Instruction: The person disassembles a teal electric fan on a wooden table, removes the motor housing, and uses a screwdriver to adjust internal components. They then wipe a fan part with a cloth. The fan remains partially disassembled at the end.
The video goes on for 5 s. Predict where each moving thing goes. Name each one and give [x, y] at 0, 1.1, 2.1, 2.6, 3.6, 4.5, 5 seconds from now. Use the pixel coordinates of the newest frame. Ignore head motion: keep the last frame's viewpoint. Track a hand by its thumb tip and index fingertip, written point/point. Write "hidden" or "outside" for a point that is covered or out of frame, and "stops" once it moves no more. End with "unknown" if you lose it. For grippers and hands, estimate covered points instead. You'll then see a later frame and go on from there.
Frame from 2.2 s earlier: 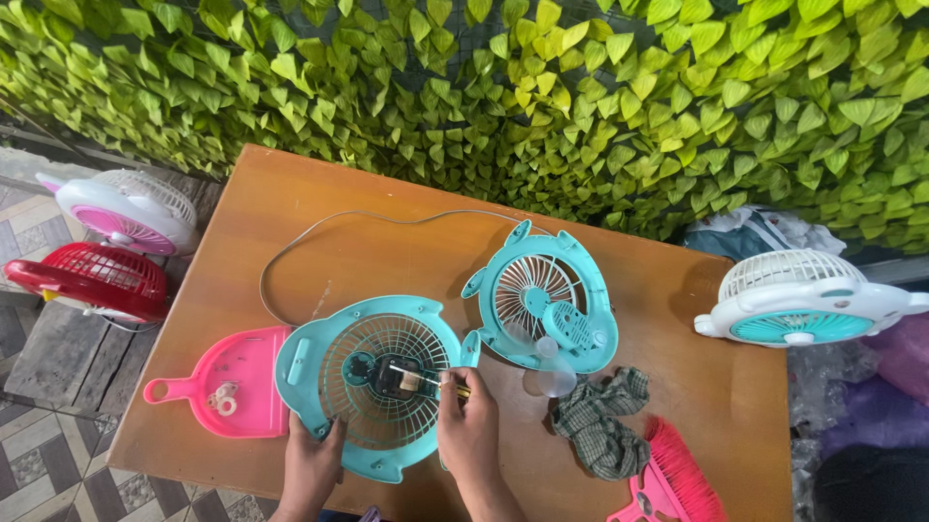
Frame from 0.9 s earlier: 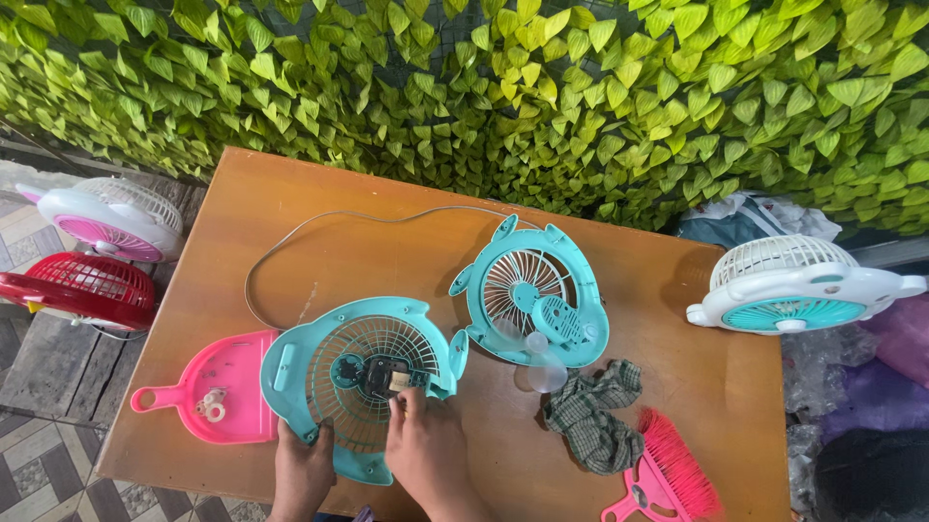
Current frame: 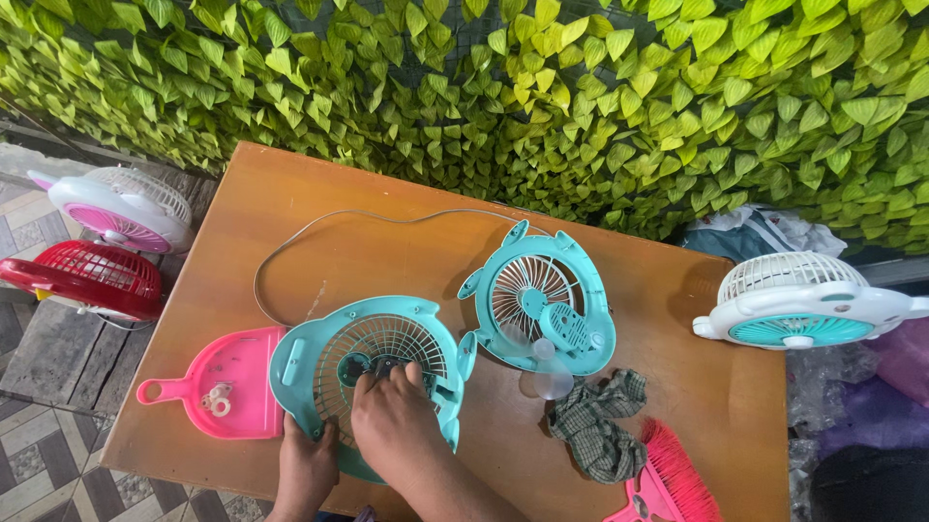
yellow-handled screwdriver: hidden hidden hidden hidden [468, 407] [474, 409] [505, 456]
left hand: [334, 420]/[314, 408] [338, 418]/[292, 388] [363, 417]/[360, 411] [358, 415]/[357, 403] [363, 416]/[363, 390] [363, 406]/[367, 391] [374, 407]/[365, 382]
right hand: [361, 406]/[371, 398] [367, 395]/[378, 387] [365, 408]/[366, 394] [367, 412]/[375, 400] [373, 415]/[371, 393] [477, 420]/[483, 410] [505, 470]/[518, 468]

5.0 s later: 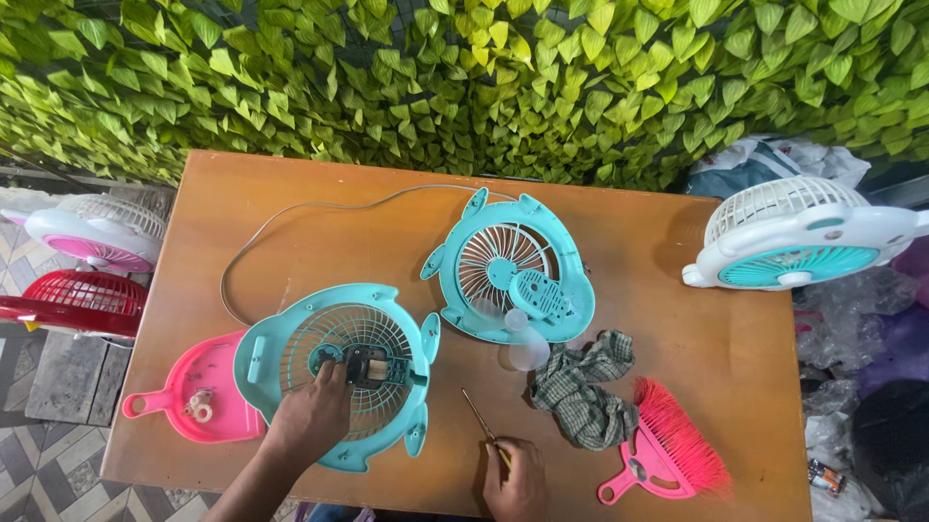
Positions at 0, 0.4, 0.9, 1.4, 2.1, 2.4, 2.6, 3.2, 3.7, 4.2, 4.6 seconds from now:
yellow-handled screwdriver: [489, 432] [494, 407] [482, 407] [476, 409] [477, 410] [476, 403] [478, 407] stops
left hand: [348, 393]/[339, 369] [359, 382]/[346, 392] [356, 392]/[345, 394] [357, 389]/[348, 377] [358, 391]/[349, 384] [358, 390]/[340, 387] [360, 389]/[353, 387] [360, 387]/[349, 383] [360, 389]/[344, 387] [351, 385]/[343, 390] [295, 406]/[319, 428]
right hand: [491, 446]/[502, 443] [489, 436]/[502, 418] [486, 436]/[495, 415] [485, 437]/[494, 414] [487, 436]/[494, 410] [489, 431]/[495, 408] stops

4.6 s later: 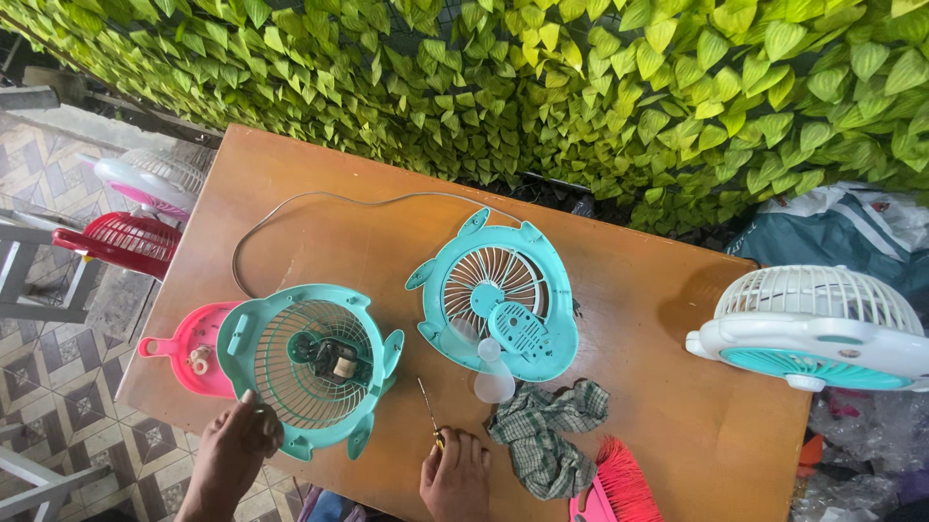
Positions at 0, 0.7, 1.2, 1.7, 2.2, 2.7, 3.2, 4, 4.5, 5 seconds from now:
yellow-handled screwdriver: [433, 421] [453, 443] [459, 439] [418, 415] [319, 340] [300, 336] [291, 339] hidden hidden hidden
left hand: [247, 389]/[266, 413] [237, 439]/[230, 445] [310, 373]/[303, 356] [310, 372]/[311, 351] [310, 375]/[312, 349] [306, 375]/[310, 349] [306, 378]/[311, 354] [312, 394]/[314, 389] stops
right hand: [437, 450]/[448, 427] [461, 446]/[468, 437] [463, 446]/[473, 434] [427, 427]/[432, 409] [310, 341]/[318, 330] [294, 338]/[305, 335] [284, 343]/[298, 343] [270, 350]/[273, 342] [279, 359]/[271, 341] [266, 359]/[262, 344]

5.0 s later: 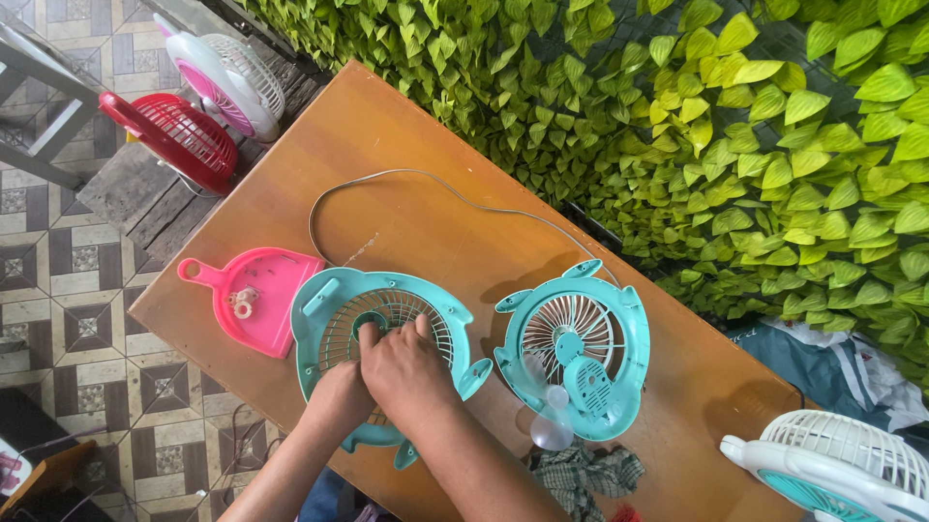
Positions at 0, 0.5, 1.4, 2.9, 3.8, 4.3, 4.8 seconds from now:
left hand: [379, 386]/[377, 382] [376, 386]/[373, 385] [379, 392]/[376, 383] [376, 390]/[376, 382] [379, 389]/[376, 382] [381, 390]/[380, 380] [375, 371]/[387, 341]
right hand: [381, 356]/[382, 339] [389, 352]/[390, 337] [382, 355]/[378, 330] [383, 356]/[385, 342] [382, 354]/[389, 316] [381, 354]/[382, 312] [399, 352]/[402, 347]

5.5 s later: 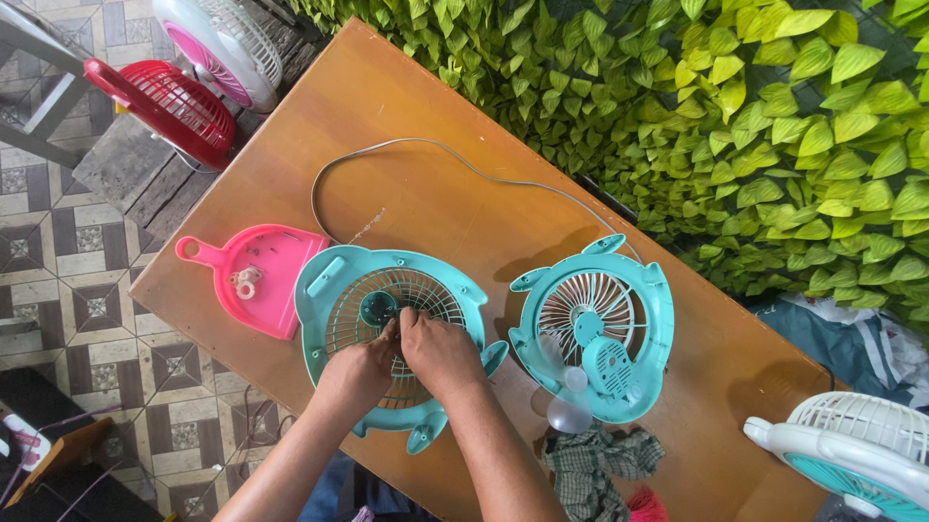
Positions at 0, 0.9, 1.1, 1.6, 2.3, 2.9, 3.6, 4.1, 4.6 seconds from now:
yellow-handled screwdriver: hidden hidden hidden hidden [440, 354] [512, 468] [517, 471] outside [488, 498]
small thin metal rod: hidden hidden hidden hidden hidden [484, 453] [484, 449] [471, 451] [454, 454]
left hand: [390, 350]/[396, 320] [387, 353]/[395, 319] [388, 352]/[396, 323] [390, 351]/[396, 317] [398, 352]/[393, 320] [404, 347]/[386, 342] [410, 349]/[390, 334] [392, 494]/[411, 463] [344, 455]/[359, 443]
right hand: [416, 330]/[418, 327] [409, 325]/[417, 323] [413, 333]/[416, 325] [413, 334]/[420, 322] [433, 356]/[444, 347] [497, 456]/[499, 455] [498, 457]/[497, 458] [436, 506]/[446, 497] [468, 472]/[477, 464]

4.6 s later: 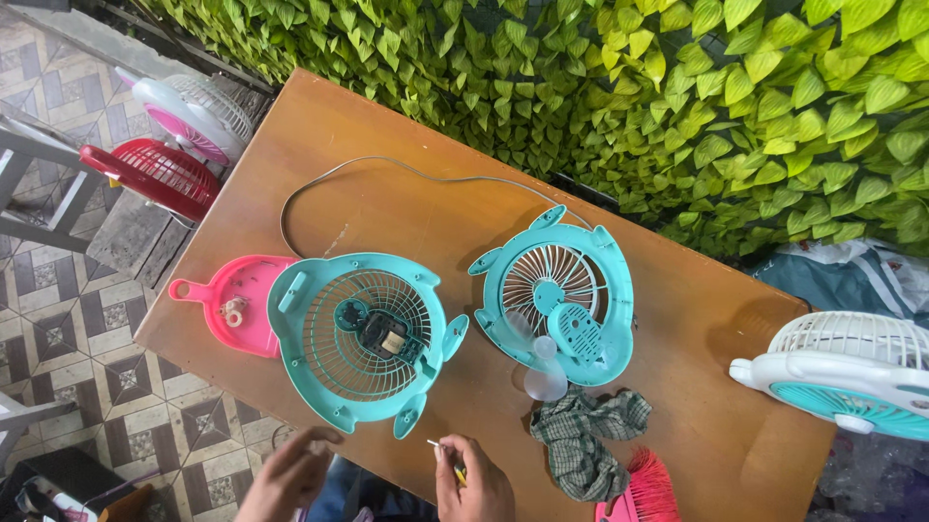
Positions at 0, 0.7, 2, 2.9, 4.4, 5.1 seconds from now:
yellow-handled screwdriver: [460, 474] [366, 374] [356, 362] [380, 345] [362, 366] hidden
small thin metal rod: [434, 444] [458, 422] [458, 422] hidden hidden hidden
left hand: [321, 456]/[338, 444] [324, 422]/[325, 432] [283, 374]/[289, 395] [287, 373]/[294, 388] stops
right hand: [438, 452]/[446, 443] [369, 372]/[372, 354] [369, 363]/[369, 356] [362, 348]/[388, 346] [347, 349]/[361, 350] [332, 351]/[350, 356]

